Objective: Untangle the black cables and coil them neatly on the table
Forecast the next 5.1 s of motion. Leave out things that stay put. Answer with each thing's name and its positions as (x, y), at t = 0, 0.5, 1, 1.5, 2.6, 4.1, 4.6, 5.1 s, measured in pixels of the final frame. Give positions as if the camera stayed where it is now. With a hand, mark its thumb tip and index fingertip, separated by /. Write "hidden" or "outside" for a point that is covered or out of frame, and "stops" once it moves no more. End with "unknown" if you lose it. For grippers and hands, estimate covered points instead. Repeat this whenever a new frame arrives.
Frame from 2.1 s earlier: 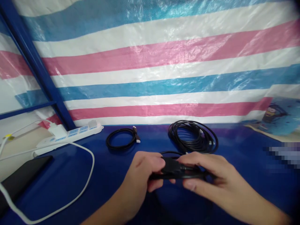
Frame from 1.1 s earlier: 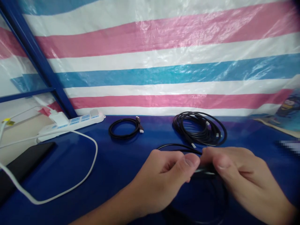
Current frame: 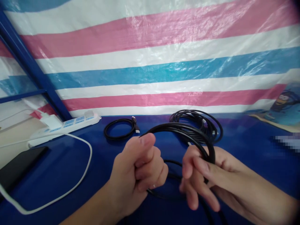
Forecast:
black cable with one large and one small plug: (180, 153) (189, 162) (186, 132) hidden hidden (211, 93) (201, 81) (177, 48)
left hand: (159, 135)/(138, 167) (180, 158)/(158, 186) (154, 97)/(141, 133) unknown
right hand: (190, 157)/(184, 174) (189, 164)/(180, 164) (175, 184)/(165, 140) unknown

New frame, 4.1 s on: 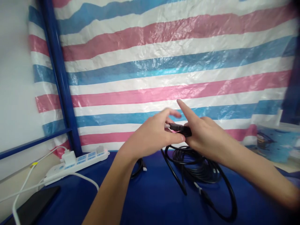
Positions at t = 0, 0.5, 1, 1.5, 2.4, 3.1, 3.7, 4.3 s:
black cable with one large and one small plug: (187, 150) (182, 143) (169, 125) (172, 122) (147, 122) (164, 133) (169, 128) (145, 120)
left hand: (186, 139)/(186, 118) (172, 128)/(172, 120) (153, 110)/(155, 115) (164, 113)/(169, 120) (148, 111)/(138, 118) (166, 125)/(162, 130) (164, 114)/(153, 121) (131, 102)/(120, 116)
right hand: (188, 133)/(176, 101) (179, 129)/(175, 102) (172, 133)/(168, 125) (177, 125)/(174, 121) (187, 135)/(180, 133) (181, 125)/(182, 125) (177, 135)/(161, 129) (172, 136)/(168, 139)

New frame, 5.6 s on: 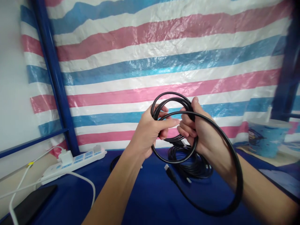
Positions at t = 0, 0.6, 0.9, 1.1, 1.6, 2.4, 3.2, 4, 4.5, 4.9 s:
black cable with one large and one small plug: (176, 128) (171, 139) (173, 147) (173, 137) (166, 155) (168, 147) (171, 133) (181, 132) (182, 128) (181, 153)
left hand: (180, 115)/(167, 113) (171, 118)/(164, 120) (175, 127)/(171, 129) (177, 121)/(176, 118) (176, 132)/(168, 138) (172, 126)/(165, 131) (174, 114)/(173, 124) (176, 120)/(185, 111) (176, 114)/(180, 113) (188, 130)/(179, 132)
right hand: (193, 96)/(182, 113) (173, 117)/(173, 121) (173, 123)/(165, 122) (176, 115)/(172, 115) (172, 129)/(158, 125) (169, 126)/(177, 133) (176, 114)/(169, 112) (182, 117)/(181, 120) (185, 111)/(185, 118) (177, 127)/(167, 123)

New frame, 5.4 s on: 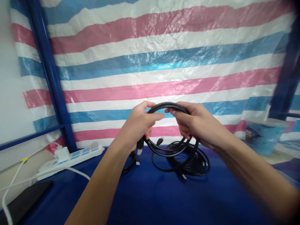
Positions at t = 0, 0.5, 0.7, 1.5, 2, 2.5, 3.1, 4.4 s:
black cable with one large and one small plug: (170, 130) (169, 139) (169, 144) (162, 117) (146, 109) (164, 124) (164, 128) (184, 154)
left hand: (166, 116)/(160, 112) (167, 121)/(163, 120) (168, 125)/(164, 123) (151, 111)/(143, 112) (137, 111)/(130, 119) (158, 117)/(155, 113) (162, 114)/(164, 113) (165, 140)/(164, 141)
right hand: (168, 115)/(165, 117) (166, 118)/(164, 124) (165, 123)/(162, 125) (191, 88)/(173, 108) (169, 113)/(155, 97) (169, 118)/(161, 112) (168, 112)/(170, 116) (182, 145)/(185, 142)

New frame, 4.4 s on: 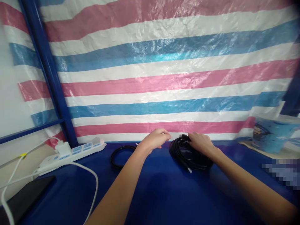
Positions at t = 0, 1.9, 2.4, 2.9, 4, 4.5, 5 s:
left hand: (172, 135)/(170, 137) (196, 208)/(203, 195) unknown
right hand: (187, 141)/(190, 138) (169, 147)/(163, 141) (162, 193)/(151, 192) (165, 195)/(153, 189) (190, 166)/(187, 167) (188, 170)/(177, 150) (190, 165)/(190, 168)

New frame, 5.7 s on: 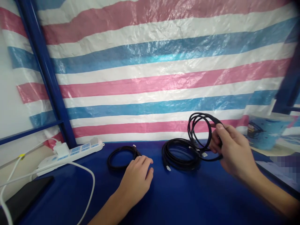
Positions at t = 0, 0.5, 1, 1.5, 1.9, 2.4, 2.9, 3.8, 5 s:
black cable with one large and one small plug: (205, 134) (165, 170) (160, 171) (149, 159) (168, 172) (173, 182) (163, 183) (122, 150) (123, 153)
black cable with two large plugs: (181, 154) (181, 154) (181, 154) (181, 154) (181, 154) (181, 154) (181, 154) (181, 154) (179, 167)
left hand: (150, 167)/(154, 166) (156, 160)/(159, 156) (143, 149)/(148, 155) (130, 144)/(135, 147) (164, 170)/(166, 164) (173, 190)/(169, 184) (174, 196)/(167, 186) (117, 145)/(113, 141) (149, 163)/(151, 154)
right hand: (215, 126)/(210, 130) (166, 201)/(159, 189) (176, 184)/(171, 157) (189, 152)/(159, 152) (172, 159)/(167, 163) (177, 173)/(166, 161) (178, 177)/(170, 174) (176, 165)/(177, 161) (164, 188)/(158, 176)

